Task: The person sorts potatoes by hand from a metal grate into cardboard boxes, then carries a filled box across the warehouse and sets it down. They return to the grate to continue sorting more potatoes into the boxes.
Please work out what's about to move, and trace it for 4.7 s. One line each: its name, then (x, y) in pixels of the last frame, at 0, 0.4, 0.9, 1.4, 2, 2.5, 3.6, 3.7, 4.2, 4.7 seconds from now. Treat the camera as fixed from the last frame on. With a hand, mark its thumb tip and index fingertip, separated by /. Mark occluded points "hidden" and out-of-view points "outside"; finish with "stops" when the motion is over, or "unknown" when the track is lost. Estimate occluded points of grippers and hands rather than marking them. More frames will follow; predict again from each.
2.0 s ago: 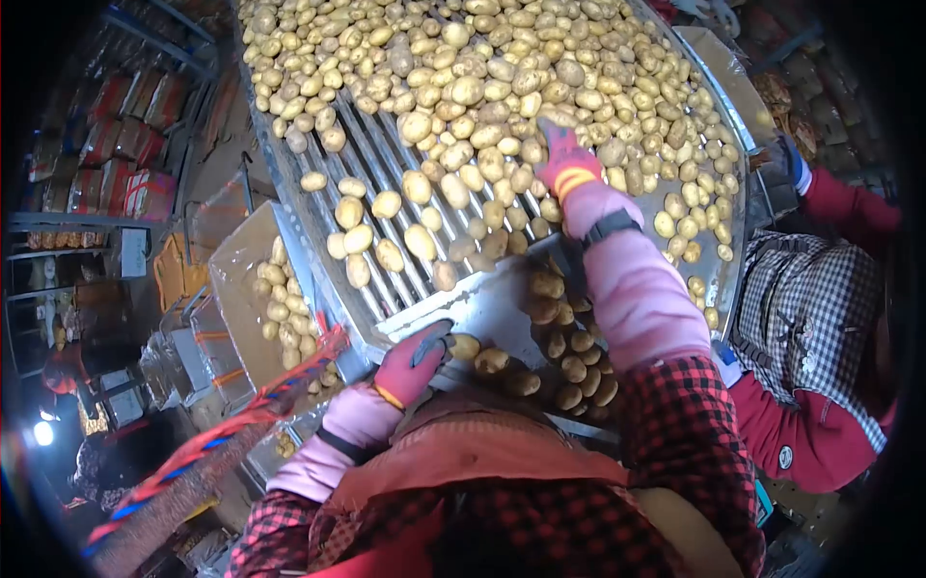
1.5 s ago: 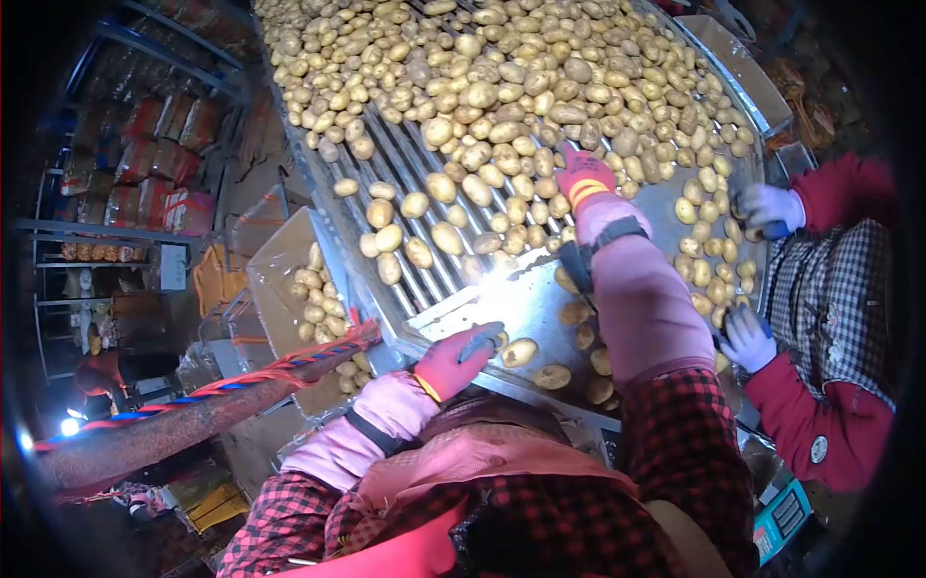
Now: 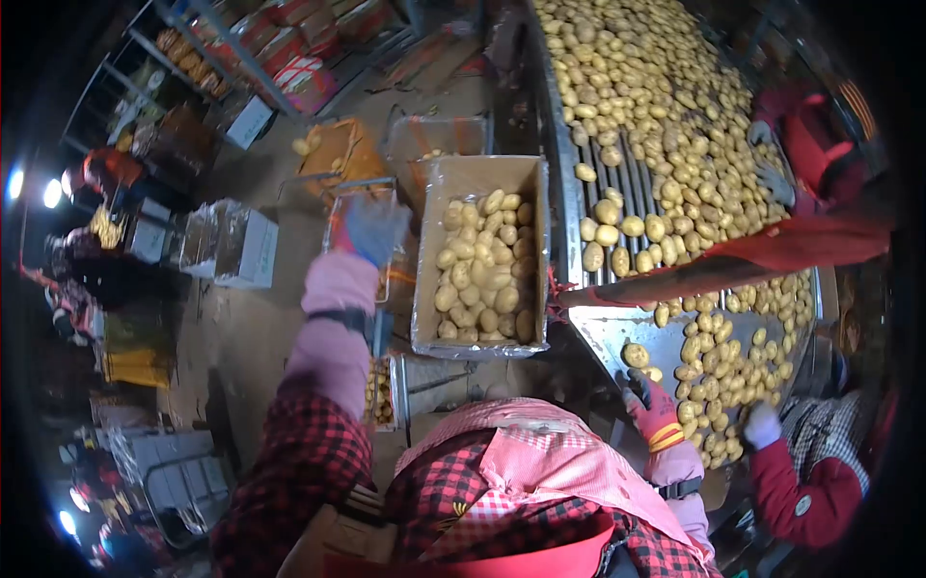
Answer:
large tan potato: hidden hidden hidden hidden hidden hidden hidden hidden (674, 322) (712, 343)
left hand: (389, 228)/(394, 213) (609, 329)/(615, 339) (697, 283)/(686, 259) (654, 357)/(671, 326) (641, 315)/(650, 282) (641, 304)/(645, 278) (639, 320)/(648, 293) (639, 323)/(649, 297) (623, 362)/(637, 343) (644, 360)/(663, 334)
right hand: (627, 399)/(633, 373) (654, 422)/(662, 406) (653, 443)/(655, 431) (714, 350)/(734, 331) (690, 399)/(710, 374) (742, 228)/(752, 214) (643, 356)/(663, 326) (644, 393)/(661, 367) (675, 334)/(689, 312) (720, 363)/(707, 325)

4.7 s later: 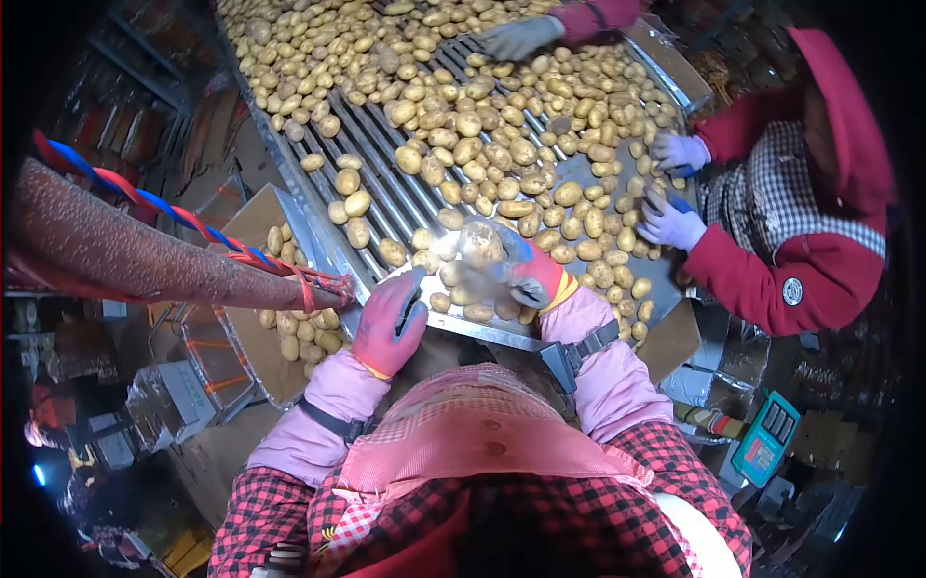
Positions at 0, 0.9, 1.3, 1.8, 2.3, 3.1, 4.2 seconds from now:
large tan potato: (480, 246) (464, 358) (424, 382) (310, 443) (203, 379) hidden hidden
left hand: (421, 312)/(418, 276) (461, 319)/(472, 323) (453, 398)/(467, 360) (282, 420)/(308, 409) (201, 381)/(208, 373) (465, 282)/(475, 289) (404, 259)/(426, 266)
right hand: (497, 265)/(471, 227) (458, 340)/(458, 317) (432, 350)/(433, 336) (431, 386)/(417, 350) (469, 377)/(472, 347) (580, 287)/(584, 267) (512, 122)/(521, 110)

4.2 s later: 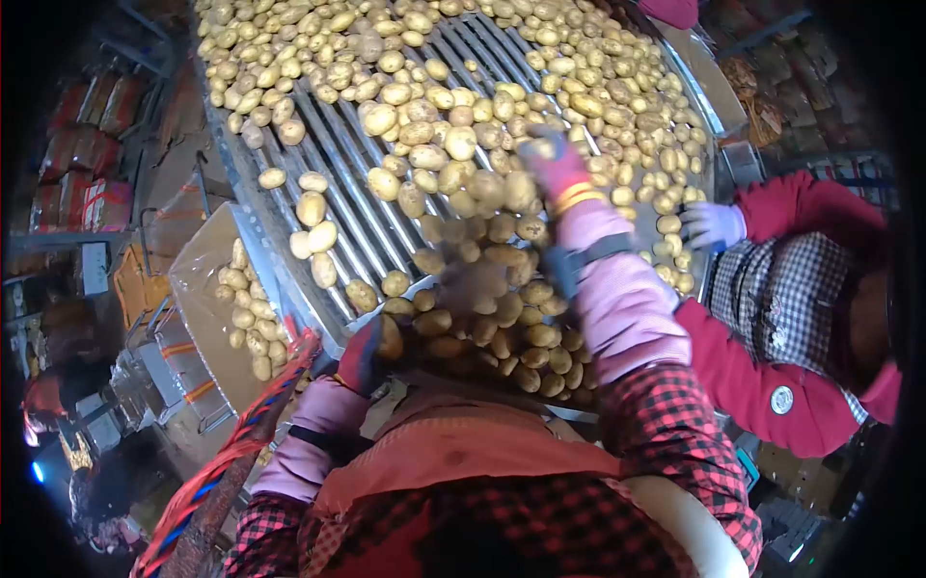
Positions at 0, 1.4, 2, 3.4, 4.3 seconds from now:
oblong tan potato: (388, 338) (385, 349) (372, 377) hidden hidden
handful of small potatoes: hidden hidden hidden (345, 418) (259, 461)
oval yellow potato: hidden hidden hidden (467, 322) (278, 452)
left hand: (374, 323)/(399, 329) (398, 352)/(405, 340) (330, 347)/(389, 335) (373, 422)/(379, 403) (259, 458)/(262, 444)
right hand: (519, 148)/(532, 129) (508, 198)/(539, 164) (522, 202)/(549, 172) (474, 329)/(463, 301) (290, 442)/(275, 432)

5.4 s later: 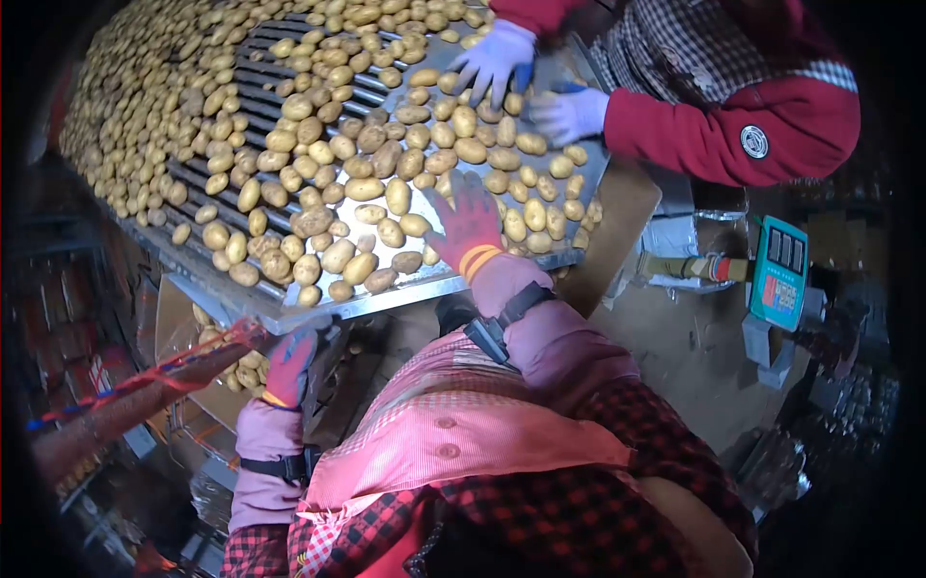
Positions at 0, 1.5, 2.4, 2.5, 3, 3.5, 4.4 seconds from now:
pair of small potatoes: hidden hidden hidden hidden (302, 274) (292, 301) (294, 319)
left hand: (314, 339)/(324, 321) (334, 332)/(323, 302) (368, 283)/(367, 260) (329, 252)/(346, 241) (276, 259)/(310, 241) (266, 296)/(296, 274) (279, 308)/(298, 280)
right hand: (432, 235)/(435, 192) (403, 151)/(398, 120) (383, 226)/(389, 211) (398, 206)/(406, 184) (358, 112)/(364, 72) (272, 145)/(266, 120) (312, 94)/(292, 81)

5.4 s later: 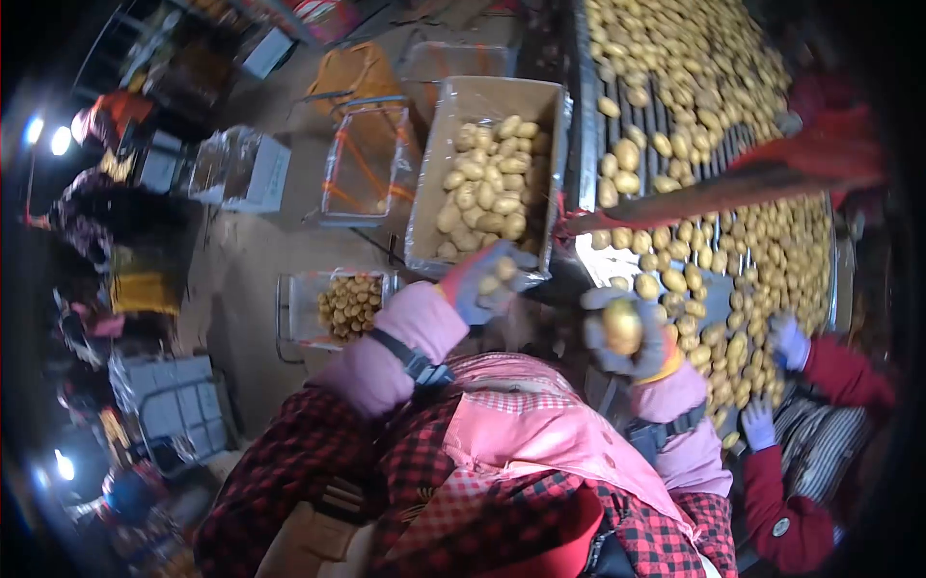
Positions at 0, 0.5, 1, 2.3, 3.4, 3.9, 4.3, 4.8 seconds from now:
large greenish-yellow potato: (621, 325) (309, 71) hidden hidden hidden hidden hidden hidden
dark-blemished potato: (684, 299) (684, 299) (684, 299) (684, 299) (637, 386) hidden hidden hidden
left hand: (505, 254)/(524, 264) (338, 327)/(325, 320) (597, 279)/(606, 287) (639, 268)/(642, 260) (677, 388)/(653, 407) (687, 266)/(683, 281) (661, 263)/(660, 278) (649, 275)/(650, 293)
right hand: (646, 295)/(596, 305) (416, 157)/(397, 163) (617, 397)/(616, 381) (691, 355)/(705, 339) (643, 382)/(647, 377) (654, 447)/(647, 461) (706, 380)/(719, 374) (665, 351)/(662, 344)

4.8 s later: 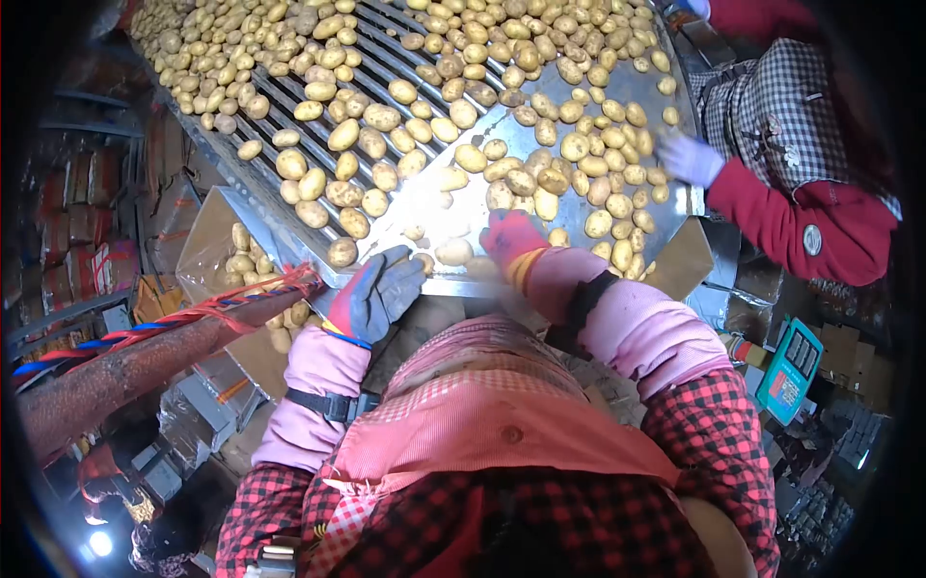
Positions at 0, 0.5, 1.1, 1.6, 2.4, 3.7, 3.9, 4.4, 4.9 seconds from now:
scarred brown potato: (551, 178) (528, 186) (497, 197) hidden hidden hidden hidden hidden hidden
handful of small round potatoes: hidden hidden hidden hidden (350, 294) (407, 252) (406, 251) (413, 246) (398, 289)
small yellow potato: hidden hidden hidden hidden hidden (600, 91) (594, 91) (497, 140) hidden
left hand: (373, 256)/(405, 252) (311, 322)/(353, 309) (331, 317)/(350, 298) (439, 224)/(468, 196) (333, 271)/(356, 256) (388, 220)/(427, 226) (391, 217)/(432, 224) (391, 216)/(432, 220) (387, 280)/(412, 261)
right hand: (502, 247)/(496, 241) (498, 221)/(483, 194) (510, 186)/(508, 185) (576, 409)/(582, 398) (417, 267)/(398, 266) (589, 119)/(586, 94) (598, 96)/(604, 79) (497, 154)/(493, 132) (419, 332)/(377, 307)

